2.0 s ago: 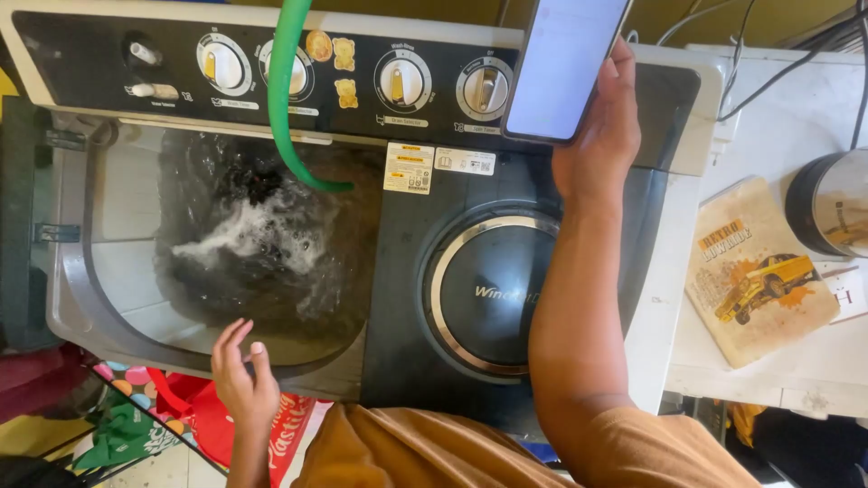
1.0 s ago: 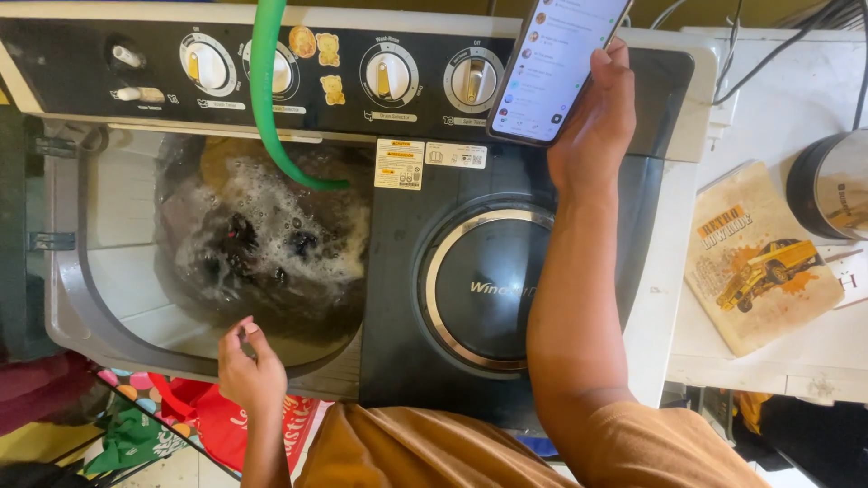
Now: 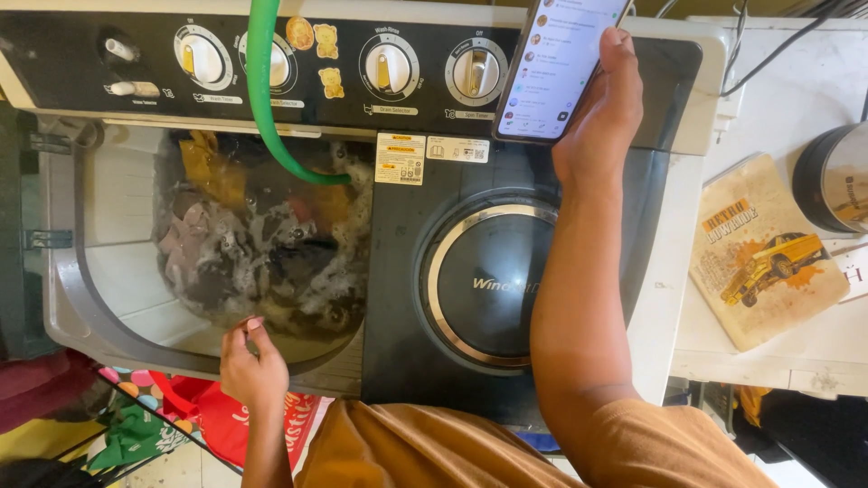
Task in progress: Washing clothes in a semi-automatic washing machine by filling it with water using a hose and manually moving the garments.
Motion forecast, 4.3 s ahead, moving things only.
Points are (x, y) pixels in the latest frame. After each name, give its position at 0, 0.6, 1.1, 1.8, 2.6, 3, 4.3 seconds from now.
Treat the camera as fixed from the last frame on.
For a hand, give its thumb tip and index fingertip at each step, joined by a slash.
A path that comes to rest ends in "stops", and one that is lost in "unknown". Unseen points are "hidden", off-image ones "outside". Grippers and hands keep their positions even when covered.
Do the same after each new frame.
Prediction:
smartphone with lit screen: (557, 65) (559, 63) (558, 64) (565, 62) (534, 64) (530, 64) (524, 50)
left hand: (249, 325)/(259, 321) (248, 325)/(261, 321) (249, 325)/(262, 321) (249, 323)/(264, 322) (251, 324)/(265, 321) (248, 325)/(264, 324) (464, 40)/(503, 15)
right hand: (612, 41)/(589, 38) (607, 42)/(588, 45) (610, 41)/(585, 23) (644, 35)/outside (543, 88)/(563, 32) (536, 93)/(559, 26) (510, 113)/(542, 4)

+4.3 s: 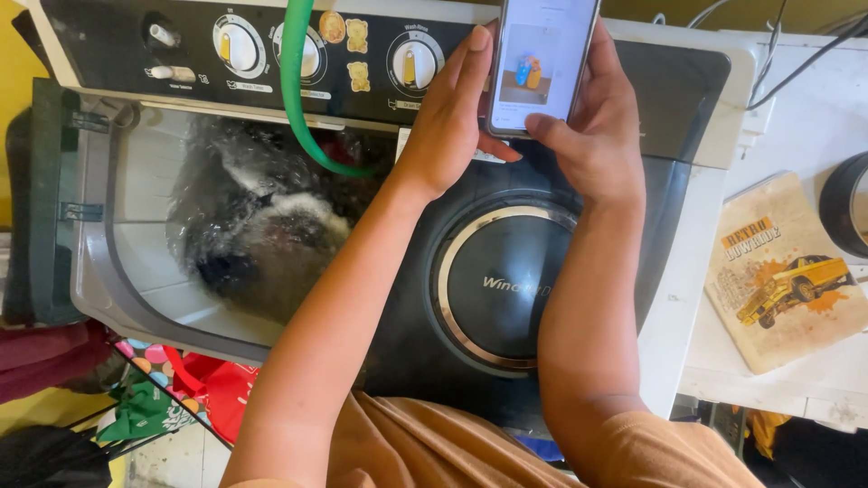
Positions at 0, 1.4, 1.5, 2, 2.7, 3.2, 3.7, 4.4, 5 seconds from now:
smartphone with lit screen: (542, 54) (546, 56) (548, 56) (553, 59) (553, 56) (563, 65) (548, 55) stops
left hand: (484, 40)/(524, 20) (508, 98)/(507, 20) (508, 104)/(507, 22) (513, 110)/(512, 29) (517, 100)/(515, 27) (516, 110)/(519, 38) (504, 81)/(514, 27) (501, 68)/(520, 22) (506, 68)/(522, 22)
right hand: (526, 115)/(564, 11) (558, 107)/(584, 5) (561, 105)/(589, 5) (596, 79)/(584, 15) (561, 80)/(581, 18) (609, 45)/(572, 57) (568, 76)/(574, 13) (553, 100)/(576, 12) (555, 84)/(574, 7)

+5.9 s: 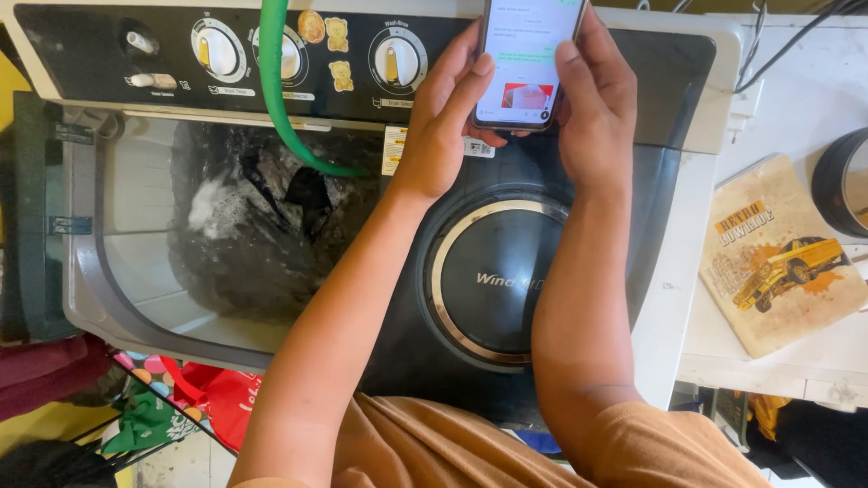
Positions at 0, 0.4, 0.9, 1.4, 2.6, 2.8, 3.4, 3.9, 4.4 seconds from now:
right hand: (564, 46)/outside (548, 109)/(552, 8) (546, 83)/(559, 0) (538, 97)/(552, 7) (540, 80)/outside (560, 57)/(561, 0) (559, 69)/outside (562, 60)/(560, 1) (508, 108)/outside

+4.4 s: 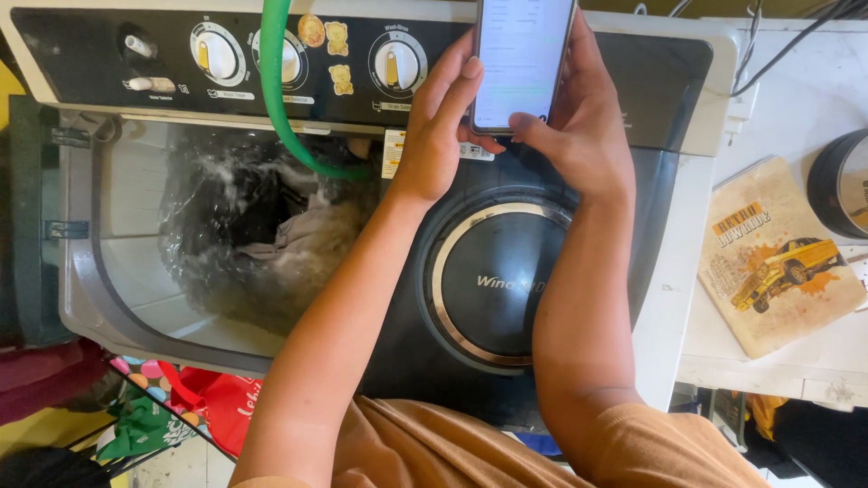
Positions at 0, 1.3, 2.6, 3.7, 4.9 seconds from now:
left hand: (478, 70)/(493, 24) (491, 106)/(485, 28) stops
right hand: (508, 111)/(548, 3) (539, 114)/(554, 1) (531, 114)/(546, 5) (538, 113)/(549, 9) (538, 112)/(555, 7)

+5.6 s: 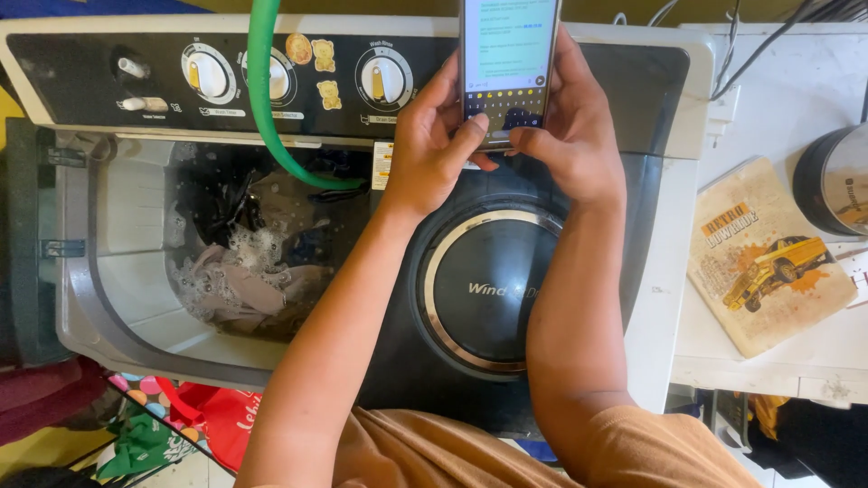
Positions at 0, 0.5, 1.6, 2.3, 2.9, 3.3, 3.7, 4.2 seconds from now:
right hand: (509, 132)/(534, 17) (518, 117)/(538, 20) (525, 112)/(538, 21) (527, 132)/(532, 19) (531, 128)/(536, 20) (515, 118)/(535, 23) (527, 113)/(533, 19) (513, 123)/(531, 19)

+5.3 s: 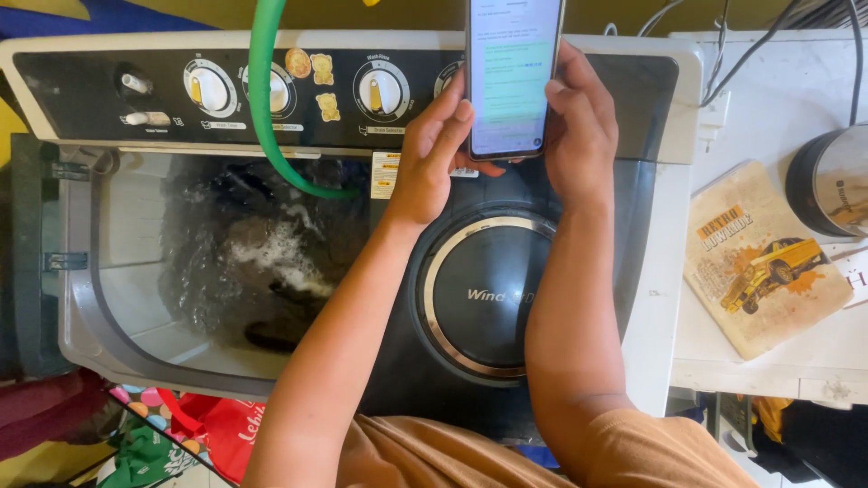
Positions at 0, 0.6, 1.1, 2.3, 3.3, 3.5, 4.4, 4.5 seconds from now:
smartphone with lit screen: (513, 72) (512, 70) (533, 54) hidden hidden hidden hidden hidden
left hand: (468, 110)/(477, 56) (464, 105)/(474, 57) (505, 112)/(506, 53) outside unknown
right hand: (555, 91)/(532, 43) (577, 64)/(529, 37) (487, 112)/(560, 23) (580, 53)/(552, 10) (566, 48)/(537, 38) (564, 44)/(534, 42) (513, 50)/(492, 55) (491, 56)/(472, 59)

